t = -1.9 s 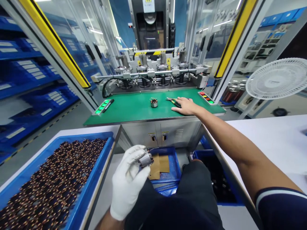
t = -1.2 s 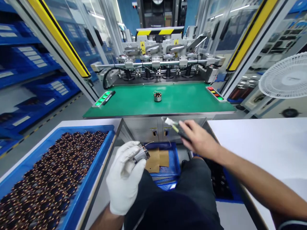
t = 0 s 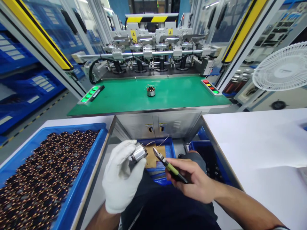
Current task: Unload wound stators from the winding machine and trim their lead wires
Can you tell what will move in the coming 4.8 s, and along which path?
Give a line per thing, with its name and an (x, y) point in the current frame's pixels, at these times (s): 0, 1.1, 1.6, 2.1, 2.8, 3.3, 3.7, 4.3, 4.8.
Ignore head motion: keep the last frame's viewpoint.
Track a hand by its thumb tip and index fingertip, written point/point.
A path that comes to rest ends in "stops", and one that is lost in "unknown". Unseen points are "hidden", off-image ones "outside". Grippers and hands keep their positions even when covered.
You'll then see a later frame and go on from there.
copper-wound stator: (138, 153) (137, 160) (52, 223) (68, 188) hidden hidden hidden hidden hidden
copper-wound stator: (151, 91) (151, 91) (151, 91) (151, 91) (151, 91) (141, 104) (141, 129) (141, 142) (132, 150)
wire cutters with black and green handles: (170, 167) (164, 165) hidden hidden (176, 90) stops
left hand: (143, 158)/(135, 147) (142, 161)/(135, 147) (65, 215)/(61, 201) (67, 193)/(80, 180) (139, 99)/(138, 89) (149, 107)/(145, 105) (134, 150)/(143, 126) (147, 149)/(144, 145) (141, 157)/(135, 153)
right hand: (177, 186)/(162, 160) (173, 178)/(154, 157) unknown

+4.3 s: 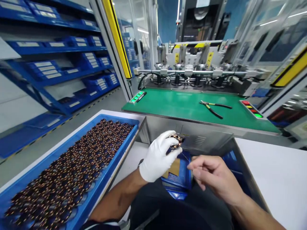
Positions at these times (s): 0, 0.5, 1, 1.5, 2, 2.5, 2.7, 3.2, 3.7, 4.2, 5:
copper-wound stator: (175, 142) (167, 146) (163, 166) (166, 163) (165, 164) (159, 161) (161, 163) (162, 166) (165, 170) (171, 168) (174, 162)
left hand: (179, 149)/(178, 145) (173, 154)/(170, 148) (174, 177)/(168, 153) (168, 172)/(166, 153) (168, 165)/(165, 150) (167, 161)/(164, 149) (170, 162)/(167, 152) (167, 164)/(169, 156) (171, 169)/(176, 163) (177, 169)/(179, 161) (172, 164)/(175, 159)
right hand: (188, 169)/(186, 169) (178, 171)/(174, 170) unknown

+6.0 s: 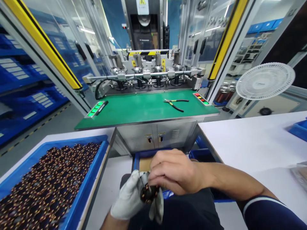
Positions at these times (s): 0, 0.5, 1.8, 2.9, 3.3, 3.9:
copper-wound stator: (148, 189) (149, 172) (130, 167) (132, 170) (133, 171) (133, 172)
wire cutters with black and green handles: (173, 103) (173, 103) (173, 108) (161, 177) (161, 182) (160, 180)
left hand: (135, 167)/(142, 170) (154, 178)/(148, 167) (131, 169)/(127, 160) (134, 172)/(130, 163) (138, 175)/(126, 161) (138, 173)/(129, 161)
right hand: (150, 184)/(150, 181) (151, 162)/(153, 166) (170, 114)/(173, 108) (168, 189)/(149, 172) (172, 196)/(148, 173) (167, 194)/(142, 181)

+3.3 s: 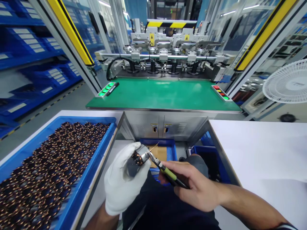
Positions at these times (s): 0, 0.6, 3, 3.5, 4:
wire cutters with black and green handles: (167, 172) (166, 170) (170, 92) (170, 92) hidden
blue plastic stool: (157, 179) (157, 179) hidden hidden (161, 224)
left hand: (145, 161)/(134, 146) (144, 159)/(136, 146) (77, 213)/(68, 193) unknown
right hand: (178, 188)/(157, 162) (173, 185)/(150, 168) unknown

